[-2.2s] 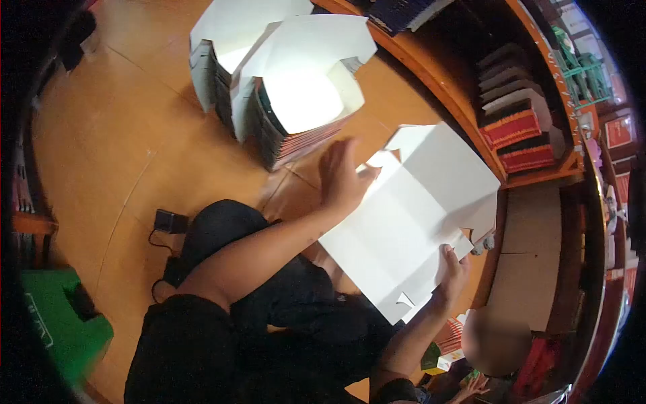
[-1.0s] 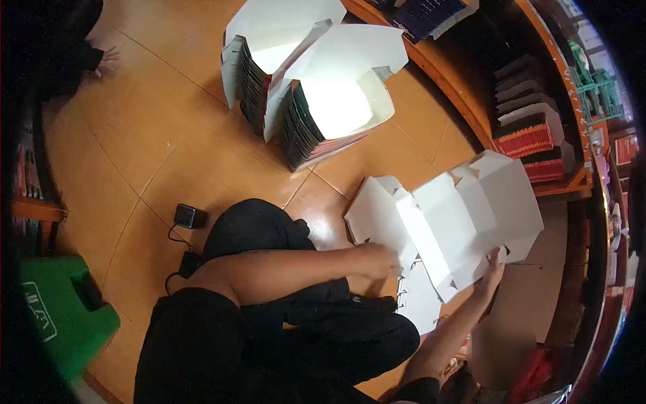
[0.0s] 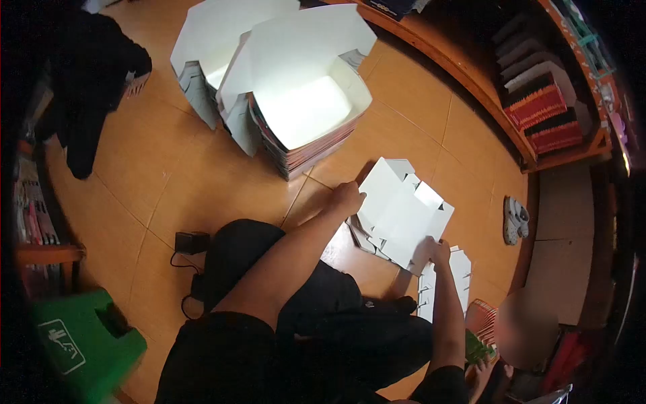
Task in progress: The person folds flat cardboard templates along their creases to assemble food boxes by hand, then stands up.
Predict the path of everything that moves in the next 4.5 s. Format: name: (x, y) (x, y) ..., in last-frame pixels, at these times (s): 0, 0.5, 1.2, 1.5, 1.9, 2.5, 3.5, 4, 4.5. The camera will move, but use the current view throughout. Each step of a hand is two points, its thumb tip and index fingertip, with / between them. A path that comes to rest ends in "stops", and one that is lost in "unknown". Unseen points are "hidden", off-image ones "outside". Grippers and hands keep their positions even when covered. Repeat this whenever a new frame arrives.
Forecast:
bunch of white cardboard box templates: (406, 217) (403, 219) (393, 209) stops
bunch of white cardboard box templates: (450, 283) (450, 283) (450, 283) (450, 283) (448, 288) (447, 287) (406, 201) (425, 201) (398, 197)
left hand: (363, 193)/(352, 192) (360, 210)/(353, 198) (351, 192)/(348, 185) (349, 192)/(338, 180) (351, 194)/(337, 179) (352, 192)/(337, 177) (399, 197)/(402, 194) (386, 210)/(395, 186) (356, 192)/(357, 179)
right hand: (430, 238)/(439, 236) (433, 237)/(441, 236) (431, 260)/(444, 251) (420, 294)/(436, 285) (423, 294)/(434, 287) (427, 298)/(434, 290) (398, 272)/(394, 255) (474, 245)/(474, 231) (431, 244)/(435, 233)

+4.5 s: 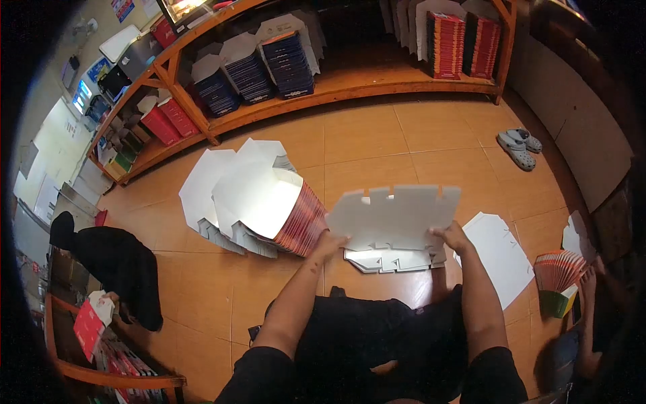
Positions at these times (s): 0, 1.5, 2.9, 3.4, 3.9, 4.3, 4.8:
bunch of white cardboard box templates: (392, 218) (386, 224) (390, 246) (404, 236) (386, 229) stops
left hand: (349, 238)/(346, 229) (339, 237)/(334, 220) (371, 250)/(371, 241) (360, 240)/(357, 227) (334, 235)/(330, 219) (327, 236)/(319, 210) (335, 240)/(326, 211)
right hand: (432, 232)/(433, 222) (463, 205)/(436, 206) (431, 228)/(409, 221) (416, 226)/(416, 222) (451, 207)/(454, 189) (451, 214)/(452, 192) (444, 208)/(444, 197)

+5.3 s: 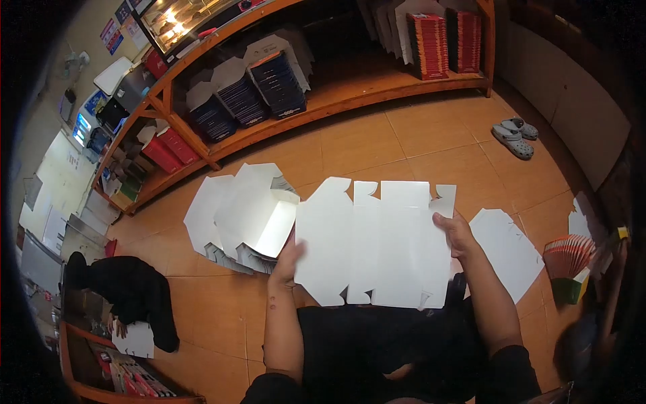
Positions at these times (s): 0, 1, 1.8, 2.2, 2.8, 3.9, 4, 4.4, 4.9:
bunch of white cardboard box templates: (374, 243) (376, 214) (361, 217) (358, 218) (356, 211) (372, 227) (372, 226) (385, 238) (394, 241)
left hand: (313, 244)/(310, 221) (347, 245)/(341, 229) (323, 237)/(319, 231) (320, 237)/(317, 229) (323, 236)/(317, 221) (346, 243)/(341, 233) (337, 241)/(336, 231) (353, 250)/(349, 240) (365, 250)/(358, 240)
right hand: (433, 216)/(430, 204) (451, 208)/(437, 195) (431, 215)/(437, 203) (429, 216)/(433, 217) (437, 220)/(431, 204) (422, 216)/(420, 217) (429, 208)/(421, 211) (426, 223)/(432, 218) (430, 212)/(437, 213)

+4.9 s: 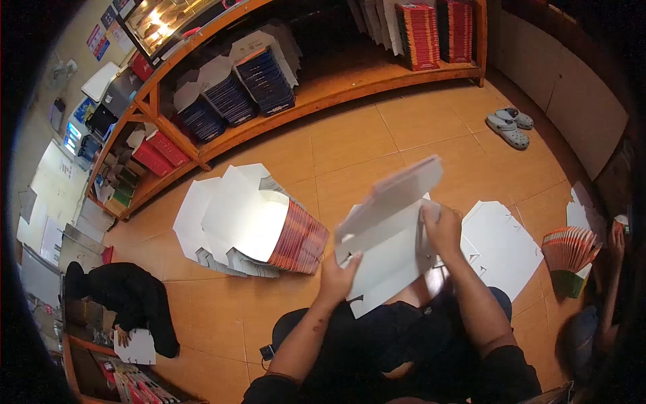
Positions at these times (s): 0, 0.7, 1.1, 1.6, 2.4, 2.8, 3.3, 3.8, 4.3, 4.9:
bunch of white cardboard box templates: (389, 240) (391, 250) (404, 237) (406, 233) (412, 243) (410, 243) (398, 246) (394, 255) (395, 254) (372, 243)
left hand: (359, 252)/(351, 241) (343, 243)/(348, 240) (353, 246)/(351, 233) (365, 244)/(363, 232) (387, 262)/(385, 258) (393, 275)/(397, 260) (375, 264)/(375, 263) (360, 261)/(352, 239) (364, 252)/(354, 234) (349, 254)/(347, 258)
right hand: (426, 208)/(433, 209) (436, 198)/(435, 190) (458, 190)/(458, 189) (433, 213)/(437, 209) (450, 195)/(451, 184) (444, 195)/(438, 184) (437, 210)/(431, 188) (455, 211)/(446, 200) (432, 210)/(433, 196) (407, 270)/(408, 263)

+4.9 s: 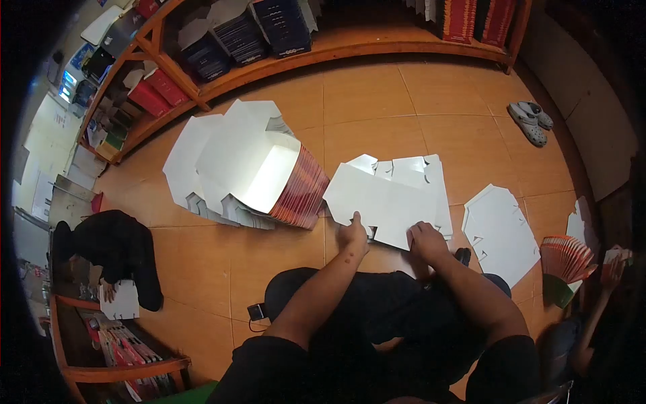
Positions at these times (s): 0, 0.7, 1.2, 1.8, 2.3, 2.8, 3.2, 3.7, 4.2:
bunch of white cardboard box templates: (382, 205) (373, 207) (378, 204) (378, 200) (383, 204) (380, 200) (388, 202) (390, 199) (395, 201)
left hand: (355, 213)/(352, 217) (393, 242)/(398, 216) (390, 242)/(392, 236) (395, 234)/(395, 225) (366, 248)/(380, 220) (360, 241)/(375, 219) (392, 236)/(371, 215) (380, 233)/(371, 218) (382, 234)/(383, 220)
right hand: (413, 241)/(415, 233) (421, 242)/(423, 234) (420, 247)/(418, 238) (418, 249)/(417, 235) (407, 250)/(411, 232) (408, 235)/(406, 232) (418, 226)/(414, 223) (409, 231)/(405, 227) (417, 225)/(411, 221)

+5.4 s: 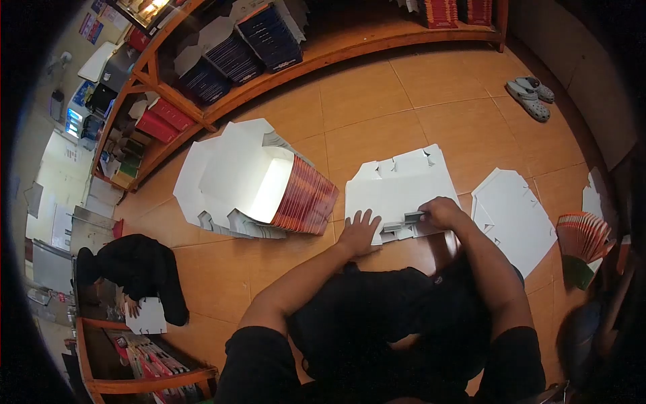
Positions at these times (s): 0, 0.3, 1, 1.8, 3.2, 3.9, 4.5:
bunch of white cardboard box templates: (399, 201) (400, 201) (400, 197) (401, 197) (404, 187) (400, 187) (397, 182)
left hand: (377, 249)/(376, 219) (378, 250)/(383, 232) (376, 246)/(382, 232) (376, 232)/(379, 219) (366, 218)/(368, 212) (362, 212)/(356, 199) (347, 202)/(341, 188)
right hand: (424, 219)/(422, 216) (425, 220)/(422, 216) (425, 214)/(421, 210) (425, 215)/(421, 211) (452, 181)/(446, 180) (438, 196)/(430, 176) (453, 173)/(456, 155)

